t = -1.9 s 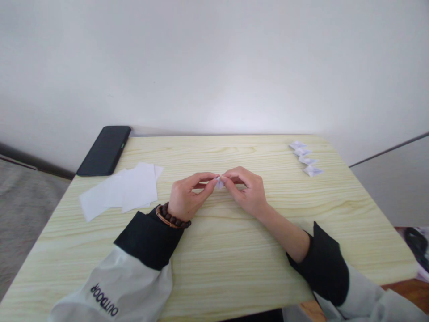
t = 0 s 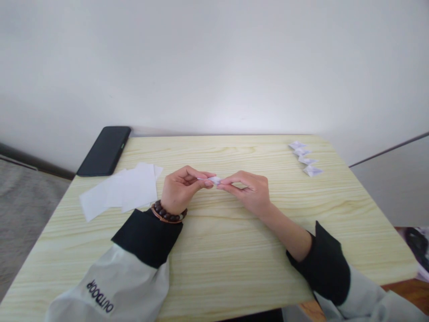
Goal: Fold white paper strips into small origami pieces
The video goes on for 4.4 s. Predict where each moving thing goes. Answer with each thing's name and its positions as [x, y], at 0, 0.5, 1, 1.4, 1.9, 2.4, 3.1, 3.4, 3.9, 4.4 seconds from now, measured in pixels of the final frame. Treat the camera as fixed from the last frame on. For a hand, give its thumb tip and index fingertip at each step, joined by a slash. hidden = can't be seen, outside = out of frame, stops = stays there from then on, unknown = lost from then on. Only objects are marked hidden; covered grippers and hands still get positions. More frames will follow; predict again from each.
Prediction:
left hand: [214, 182]/[204, 181] [217, 187]/[216, 179] [217, 184]/[213, 181] [212, 178]/[214, 180] [205, 176]/[210, 171] [213, 183]/[213, 167] [207, 177]/[204, 177] [211, 181]/[212, 174] [213, 183]/[216, 181] [214, 185]/[216, 185]
right hand: [219, 187]/[221, 187] [223, 186]/[221, 186] [219, 184]/[222, 180] [221, 182]/[221, 180] [225, 187]/[219, 180] [228, 186]/[218, 184] [232, 175]/[226, 175] [230, 178]/[223, 175] [224, 181]/[219, 180] [218, 185]/[217, 180]

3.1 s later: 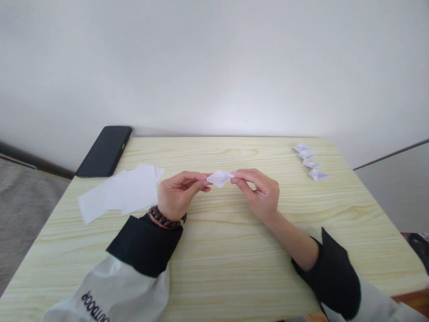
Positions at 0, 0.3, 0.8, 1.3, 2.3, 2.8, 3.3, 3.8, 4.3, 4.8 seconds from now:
small white origami paper boat: [220, 178] [220, 180] [220, 183] [219, 188] [218, 189] [219, 189] [218, 188] [217, 187] [218, 178] [218, 176]
left hand: [210, 181]/[206, 180] [214, 184]/[215, 177] [216, 186]/[219, 184] [217, 188]/[218, 187] [218, 189]/[218, 190] [216, 187]/[215, 188] [217, 187]/[215, 188] [216, 186]/[216, 190] [212, 179]/[212, 179] [210, 179]/[204, 177]
right hand: [236, 178]/[230, 178] [234, 182]/[227, 178] [227, 184]/[222, 183] [221, 188]/[220, 183] [219, 190]/[219, 185] [221, 187]/[222, 188] [221, 187]/[219, 189] [220, 188]/[218, 192] [228, 180]/[226, 180] [231, 181]/[229, 178]

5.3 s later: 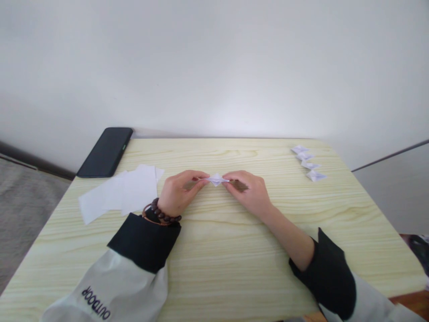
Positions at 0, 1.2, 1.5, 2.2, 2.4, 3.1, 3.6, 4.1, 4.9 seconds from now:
small white origami paper boat: [217, 180] [215, 184] [214, 184] [217, 182] [218, 183] [218, 180] [219, 178] [220, 179] [219, 195]
left hand: [208, 181]/[208, 177] [209, 187]/[211, 183] [207, 186]/[208, 181] [201, 182]/[204, 183] [203, 182]/[205, 181] [206, 182]/[208, 181] [205, 184]/[209, 181] [206, 182]/[207, 180] [210, 192]/[217, 197]
right hand: [227, 183]/[223, 181] [225, 188]/[221, 189] [227, 186]/[222, 184] [235, 186]/[230, 182] [236, 185]/[230, 182] [235, 182]/[228, 181] [237, 182]/[230, 179] [237, 181]/[231, 178] [227, 187]/[221, 186]

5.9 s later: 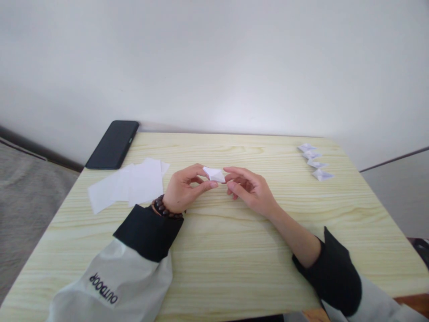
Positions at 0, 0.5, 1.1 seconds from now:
left hand: [219, 185]/[215, 182] [220, 190]/[213, 188] [210, 172]/[214, 169]
right hand: [230, 186]/[223, 172] [226, 187]/[224, 183] [226, 190]/[225, 186]

